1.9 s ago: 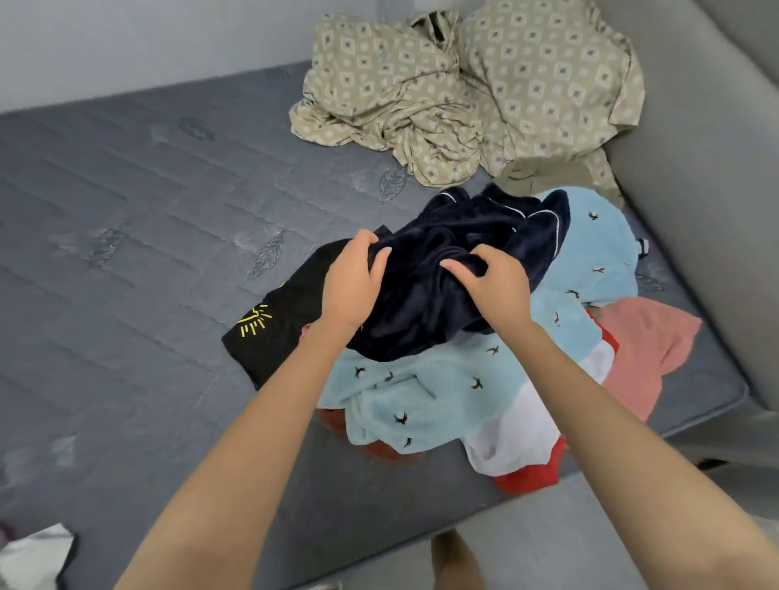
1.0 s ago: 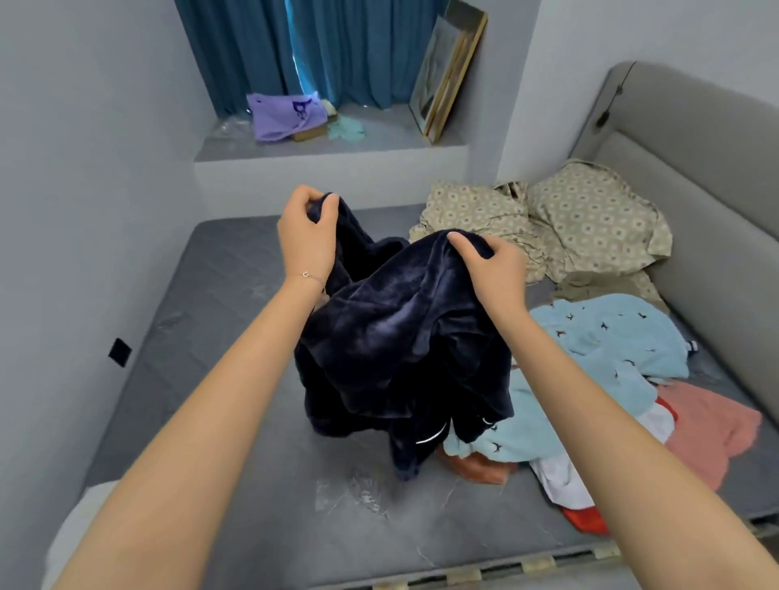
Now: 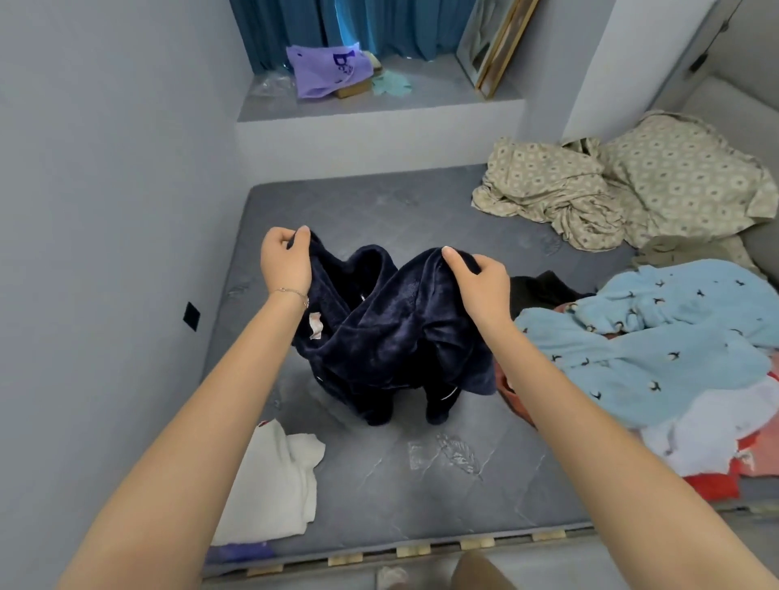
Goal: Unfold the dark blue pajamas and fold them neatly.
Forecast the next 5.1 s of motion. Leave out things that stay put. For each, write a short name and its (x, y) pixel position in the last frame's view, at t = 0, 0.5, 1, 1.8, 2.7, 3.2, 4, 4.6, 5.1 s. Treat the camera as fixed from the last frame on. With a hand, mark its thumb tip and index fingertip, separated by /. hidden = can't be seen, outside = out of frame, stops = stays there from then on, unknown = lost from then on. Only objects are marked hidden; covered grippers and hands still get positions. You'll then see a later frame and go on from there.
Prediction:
dark blue pajama top: (392, 328) (403, 363) (402, 374) (382, 354) (400, 337) (378, 319) (431, 363) (496, 436) (421, 404)
left hand: (303, 228)/(300, 243) (337, 324)/(341, 318) (351, 371)/(350, 369) (346, 282)/(348, 284) (375, 367)/(375, 354) (301, 260)/(301, 262) (299, 261)/(308, 259) (318, 218)/(323, 232) (346, 303)/(344, 313)
right hand: (445, 245)/(467, 281) (455, 330)/(458, 332) (435, 381)/(440, 366) (353, 298)/(371, 296) (376, 198)/(407, 211) (434, 181)/(456, 201) (563, 212)/(562, 228) (661, 176)/(660, 190) (464, 294)/(467, 297)

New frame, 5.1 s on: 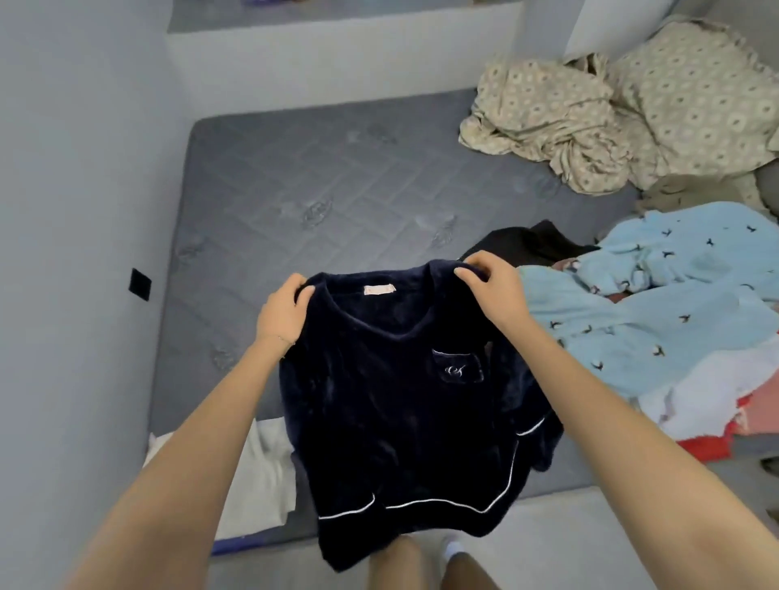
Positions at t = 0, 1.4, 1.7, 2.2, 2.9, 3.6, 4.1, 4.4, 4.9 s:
dark blue pajama top: (408, 408) (398, 420) (401, 411) (405, 400) (413, 384) (410, 380) (404, 373) (406, 368) (393, 350)
left hand: (309, 284)/(307, 296) (452, 313)/(460, 295) (465, 307)/(467, 305) (497, 286)/(497, 288) (528, 298)/(539, 280) (537, 270)/(540, 268) (547, 264)/(547, 262) (555, 267)/(552, 265) (602, 285)/(596, 286)
right hand: (458, 270)/(462, 274) (473, 343)/(483, 331) (499, 318)/(500, 322) (500, 321)/(514, 317) (542, 281)/(554, 273) (538, 291)/(539, 297) (551, 290)/(553, 291) (597, 284)/(586, 273) (615, 278)/(616, 287)

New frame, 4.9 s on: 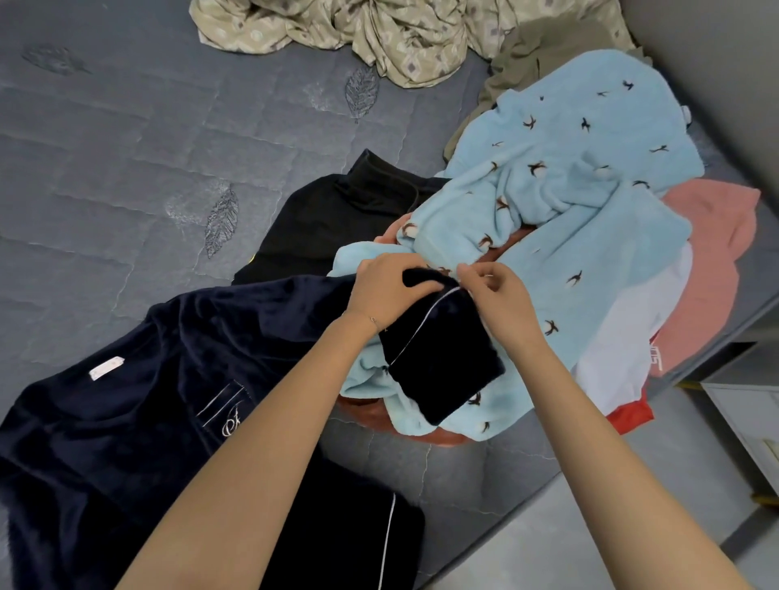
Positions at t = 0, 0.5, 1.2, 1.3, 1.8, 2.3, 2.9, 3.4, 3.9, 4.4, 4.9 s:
dark blue pajama top: (183, 462) (190, 460) (227, 495) (227, 495) (227, 495) (227, 495) (214, 507) (179, 533) (170, 553) (146, 576) outside
left hand: (443, 279)/(434, 285) (422, 258)/(414, 243) (250, 348)/(222, 309) (213, 372)/(182, 335) (39, 512)/outside outside outside outside outside outside outside
right hand: (458, 264)/(466, 272) (486, 264)/(486, 263) (296, 328)/(313, 281) (259, 350)/(273, 299) (84, 473)/(91, 411) (22, 553)/(9, 495) (3, 570)/(36, 530) outside outside outside outside

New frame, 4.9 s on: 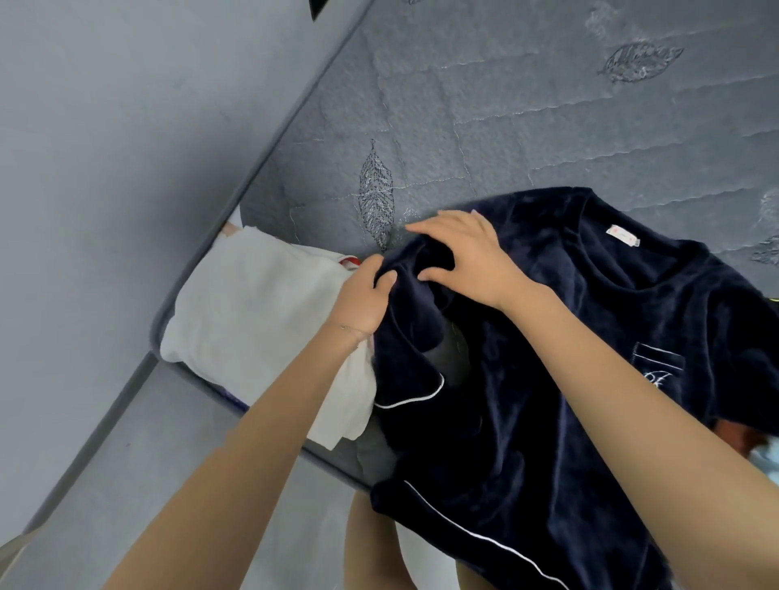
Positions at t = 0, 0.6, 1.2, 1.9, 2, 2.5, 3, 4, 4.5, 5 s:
left hand: (391, 272)/(390, 283) (359, 332)/(356, 337) (392, 315)/(383, 320) (355, 282)/(376, 284) (340, 268)/(363, 263) (260, 238)/(279, 237) (345, 221)/(365, 191) (527, 347)/(536, 308) (464, 394)/(454, 375) (448, 415)/(447, 420)
right hand: (418, 275)/(409, 226) (390, 253)/(410, 257) (411, 248)/(432, 259) (500, 199)/(507, 212) (482, 196)/(490, 209) (394, 190)/(396, 192) (423, 221)/(443, 181) (602, 394)/(640, 358) (623, 475)/(682, 450) (667, 506)/(669, 509)

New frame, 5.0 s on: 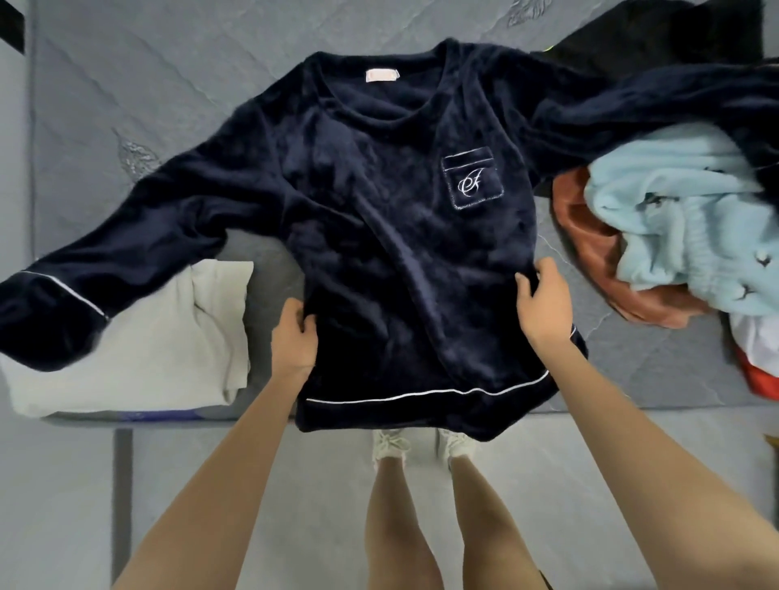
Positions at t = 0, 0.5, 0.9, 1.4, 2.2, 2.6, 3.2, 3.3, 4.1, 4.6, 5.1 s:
dark blue pajama top: (414, 237) (404, 242) (402, 242) (411, 256) (414, 244) (414, 244) (414, 244) (414, 244) (424, 231) (421, 253) (410, 250)
left hand: (307, 316)/(304, 320) (290, 337)/(284, 348) (311, 377)/(293, 376) (305, 382)/(280, 380) (390, 311)/(370, 267) (486, 239)/(471, 188) (684, 135)/(679, 82) (711, 137)/(717, 87) (739, 141)/(702, 86) (373, 97)/(365, 91) (286, 125)/(278, 124)
right hand: (522, 275)/(531, 277) (531, 282)/(538, 314) (536, 337)/(551, 331) (585, 350)/(589, 361) (488, 299)/(518, 255) (578, 217)/(617, 167) (776, 108)/outside outside (709, 62)/(721, 85) (484, 155)/(499, 121) (457, 163)/(453, 151)

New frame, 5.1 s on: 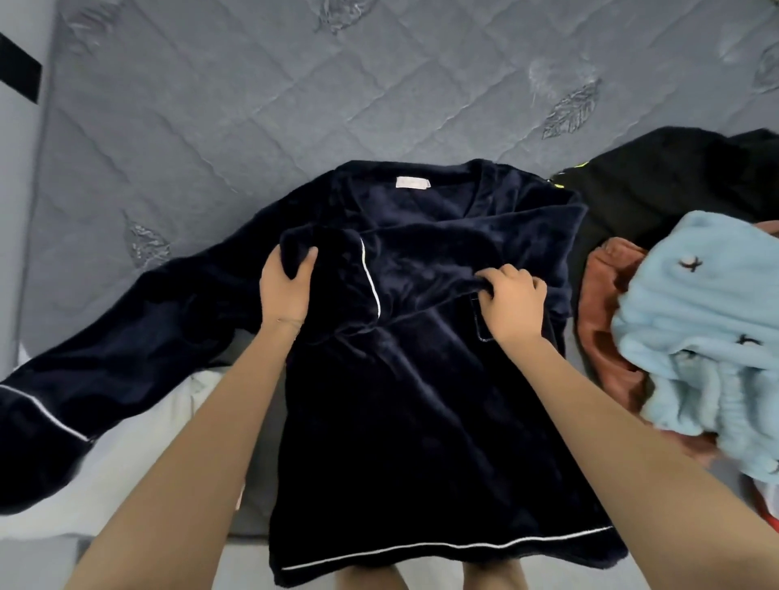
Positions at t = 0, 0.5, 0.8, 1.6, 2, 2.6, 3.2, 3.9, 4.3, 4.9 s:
dark blue pajama top: (426, 359) (423, 357) (417, 367) (417, 367) (397, 375) (388, 369) (416, 357) (419, 358) (433, 351) (426, 360)
left hand: (312, 244)/(302, 235) (308, 273)/(271, 235) (259, 297)/(235, 255) (41, 406)/(2, 376) outside (53, 354)/(53, 336) (230, 296)/(236, 274) (385, 311)/(350, 247) (393, 313)/(401, 245) (422, 314)/(410, 267)
right hand: (485, 286)/(481, 269) (446, 307)/(467, 269) (360, 300)/(370, 248) (133, 379)/(114, 310) (86, 415)/(67, 339) (65, 443)/(94, 339) (305, 293)/(296, 273) (397, 217)/(387, 204) (533, 211)/(526, 204) (510, 283)/(513, 252)

